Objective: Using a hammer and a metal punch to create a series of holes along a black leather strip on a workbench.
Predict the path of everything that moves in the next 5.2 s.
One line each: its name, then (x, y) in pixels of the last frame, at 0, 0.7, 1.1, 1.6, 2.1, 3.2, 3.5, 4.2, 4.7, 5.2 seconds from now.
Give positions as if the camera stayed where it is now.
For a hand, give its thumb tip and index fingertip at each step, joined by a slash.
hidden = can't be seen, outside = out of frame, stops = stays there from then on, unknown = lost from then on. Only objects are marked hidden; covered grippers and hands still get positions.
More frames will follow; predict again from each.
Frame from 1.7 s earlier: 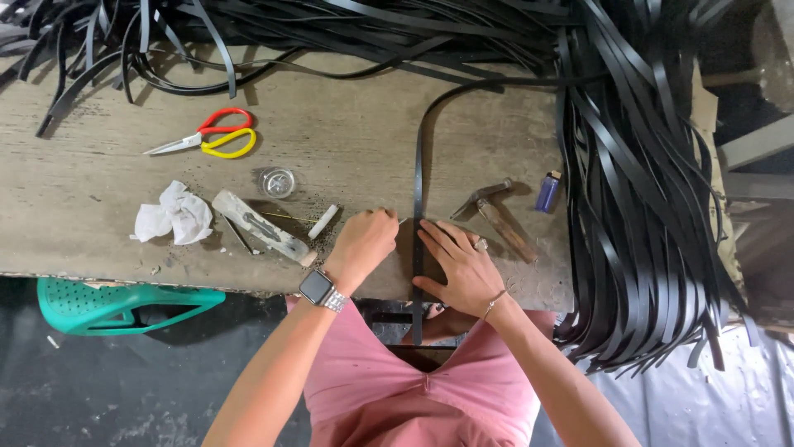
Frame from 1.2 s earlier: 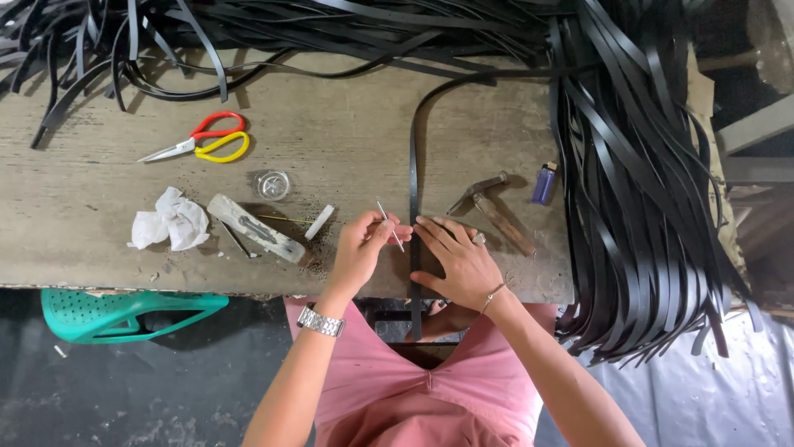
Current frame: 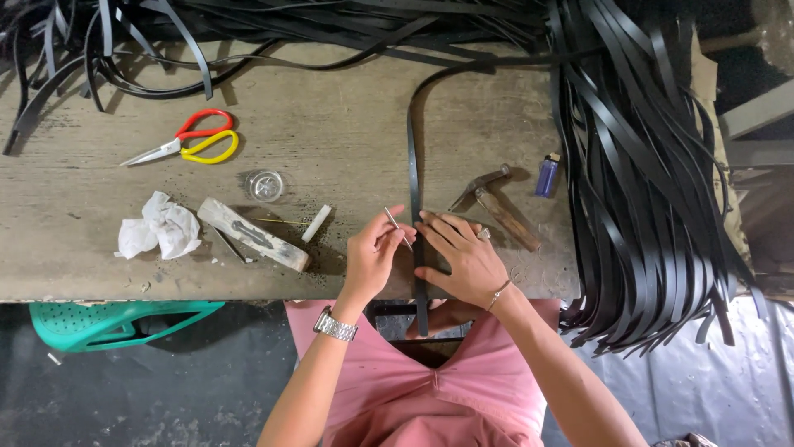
wooden-handled hammer: (495, 207) (495, 207) (495, 207) (495, 207) (495, 207) (482, 231) (473, 243) (494, 207) (501, 214) (501, 214)
thin metal punch: (398, 228) (406, 233) (409, 232) (409, 235) (411, 235) (423, 242) (426, 243) (421, 239) (403, 222) (407, 228)
left hand: (400, 229)/(404, 209) (402, 230)/(415, 221) (409, 235)/(414, 222) (414, 234)/(413, 225) (416, 233)/(417, 227) (422, 246)/(424, 254) (426, 246)/(425, 256) (425, 244)/(427, 248) (405, 220)/(413, 222) (413, 224)/(418, 234)
right hand: (415, 268)/(419, 225) (412, 274)/(420, 230) (412, 274)/(421, 232) (412, 273)/(418, 227) (415, 273)/(418, 226) (478, 258)/(498, 265) (478, 274)/(489, 265) (487, 226)/(491, 205) (419, 268)/(426, 244) (420, 269)/(423, 242)

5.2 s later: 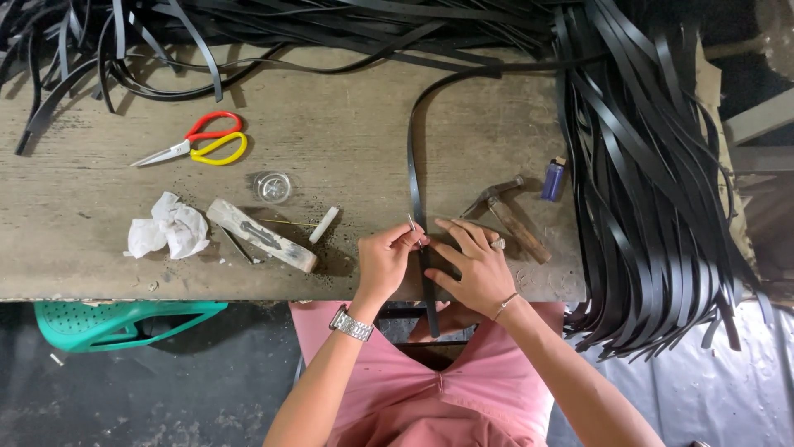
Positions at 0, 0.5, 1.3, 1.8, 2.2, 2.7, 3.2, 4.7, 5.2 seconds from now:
wooden-handled hammer: (507, 217) (508, 216) (469, 229) (507, 211) (507, 211) (507, 211) (508, 209) (499, 208) (499, 208)
thin metal punch: (414, 230) (423, 235) (427, 240) (424, 237) (403, 226) (410, 229) (419, 233) (417, 230) (394, 227)
left hand: (420, 226)/(425, 236) (425, 239)/(428, 245) (426, 243)/(428, 250) (428, 240)/(428, 247) (406, 224)/(415, 227) (415, 227)/(422, 235) (422, 237)/(425, 240) (421, 237)/(424, 244) (397, 226)/(405, 229)
right hand: (426, 271)/(429, 244) (502, 227)/(521, 221) (470, 253)/(483, 247) (449, 245)/(444, 220) (419, 273)/(429, 246) (423, 277)/(429, 247) (506, 222)/(524, 209) (421, 256)/(423, 236) (414, 281)/(420, 245)

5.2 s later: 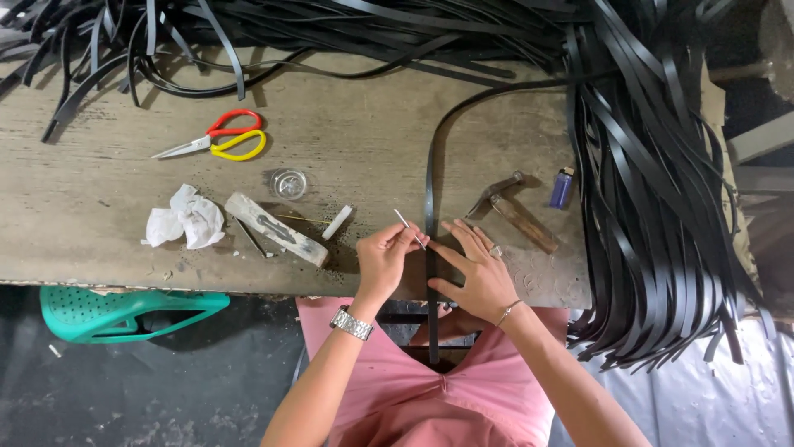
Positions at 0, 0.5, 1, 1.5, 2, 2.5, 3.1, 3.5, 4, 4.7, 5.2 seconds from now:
wooden-handled hammer: (512, 214) (512, 214) (512, 214) (516, 211) (475, 243) (491, 235) (516, 211) (516, 211) (516, 211) (502, 225) (480, 245)
thin metal punch: (409, 228) (424, 235) (427, 235) (432, 238) (437, 244) (435, 242) (425, 228) (416, 228) (419, 230) (432, 243) (433, 243)
left hand: (412, 228)/(420, 231) (429, 231)/(436, 242) (431, 234)/(437, 246) (432, 244)/(438, 249) (435, 247)/(436, 253) (436, 247)/(436, 253) (430, 235)/(435, 239) (416, 229)/(424, 231) (421, 231)/(428, 236) (426, 246)/(435, 248) (424, 247)/(437, 249)
right hand: (426, 282)/(433, 247) (427, 285)/(438, 249) (429, 285)/(438, 250) (520, 230)/(536, 214) (478, 266)/(499, 274) (488, 257)/(506, 267) (428, 264)/(435, 230) (426, 277)/(434, 244) (426, 277)/(433, 243) (499, 238)/(512, 234) (477, 267)/(496, 275)

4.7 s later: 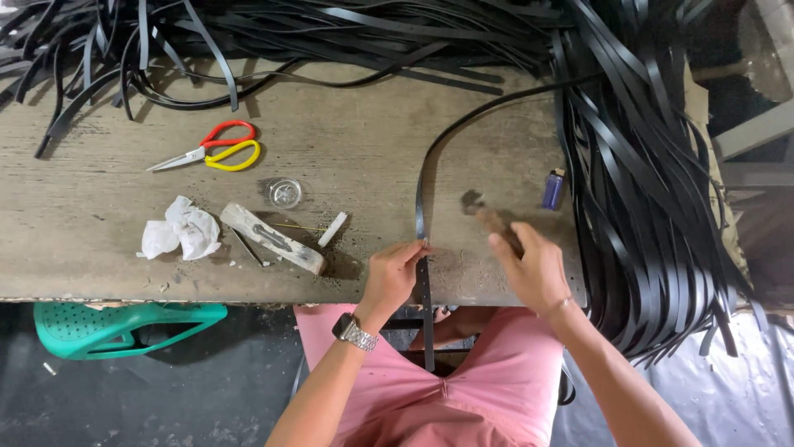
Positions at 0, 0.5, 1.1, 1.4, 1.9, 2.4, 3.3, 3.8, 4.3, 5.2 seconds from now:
wooden-handled hammer: (494, 226) (472, 246) (496, 209) (502, 216) (502, 216) (502, 216) (458, 237) (481, 227) (498, 217) (498, 217)
thin metal punch: (426, 246) (426, 246) (425, 240) (402, 226) (410, 235) (414, 237) (424, 244) (423, 242) (421, 238) (412, 236)
left hand: (420, 249)/(428, 251) (418, 251)/(431, 252) (424, 246)/(429, 249) (407, 233)/(419, 240) (412, 234)/(420, 243) (418, 237)/(423, 243) (424, 247)/(428, 251) (422, 246)/(425, 250) (423, 242)/(426, 249) (415, 235)/(423, 242)
right hand: (492, 239)/(504, 235) (470, 268)/(489, 276) (489, 234)/(494, 215) (418, 270)/(428, 245) (421, 279)/(428, 252) (423, 277)/(430, 253) (462, 260)/(482, 263) (476, 249)/(494, 256) (422, 266)/(426, 239) (421, 286)/(429, 254)

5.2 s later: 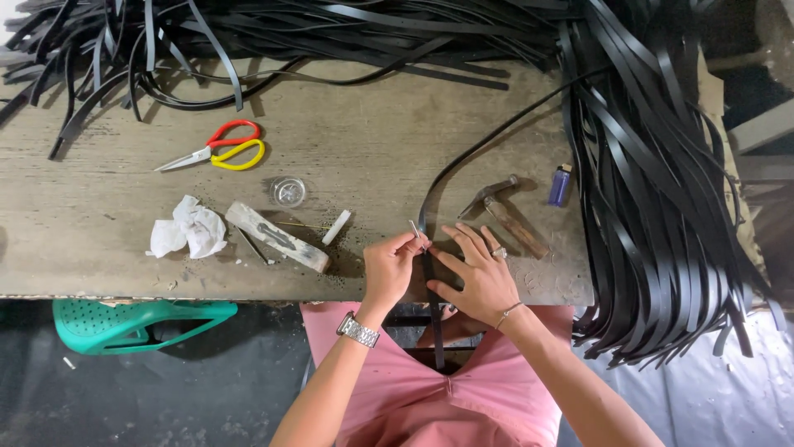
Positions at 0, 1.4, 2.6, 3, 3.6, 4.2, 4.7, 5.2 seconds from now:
wooden-handled hammer: (506, 217) (462, 244) (513, 216) (513, 216) (508, 217) (485, 237) (501, 214) (510, 225)
thin metal punch: (417, 235) (432, 246) (413, 232) (418, 234) (427, 240) (432, 242) (429, 240) (393, 230)
left hand: (420, 234)/(428, 241) (426, 250)/(431, 255) (415, 232)/(425, 241) (422, 236)/(429, 245) (426, 243)/(433, 250) (430, 247)/(435, 250) (428, 245)/(434, 249) (394, 230)/(405, 230)
right hand: (427, 285)/(435, 253) (465, 268)/(482, 260) (426, 277)/(432, 250) (429, 277)/(434, 252) (501, 226)/(520, 222) (477, 257)/(498, 248) (508, 236)/(514, 208) (427, 262)/(433, 233)

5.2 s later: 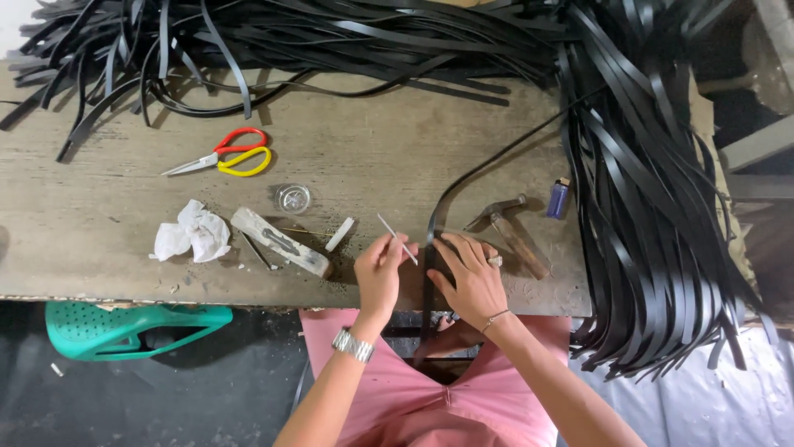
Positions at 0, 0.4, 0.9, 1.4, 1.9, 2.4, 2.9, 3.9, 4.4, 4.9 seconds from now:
thin metal punch: (397, 238) (408, 289) (439, 284) (428, 286) (434, 281) (406, 252) (421, 247) (424, 247) (431, 254) (435, 259)
black leather strip: (445, 194) (447, 198) (466, 194) (419, 183) (424, 185) (432, 180) stops
left hand: (398, 238)/(408, 239) (411, 298)/(419, 299) (442, 280)/(448, 281) (433, 299)/(434, 301) (435, 295)/(435, 302) (411, 257)/(413, 254) (425, 253)/(431, 251) (429, 254)/(431, 261) (430, 260)/(434, 261) (431, 262)/(436, 262)
right hand: (429, 270)/(435, 243) (434, 247)/(443, 233) (460, 210)/(447, 218) (431, 204)/(447, 169) (435, 275)/(426, 249) (427, 287)/(431, 247) (427, 284)/(432, 246) (426, 284)/(432, 246) (468, 250)/(468, 230) (497, 257)/(513, 266)

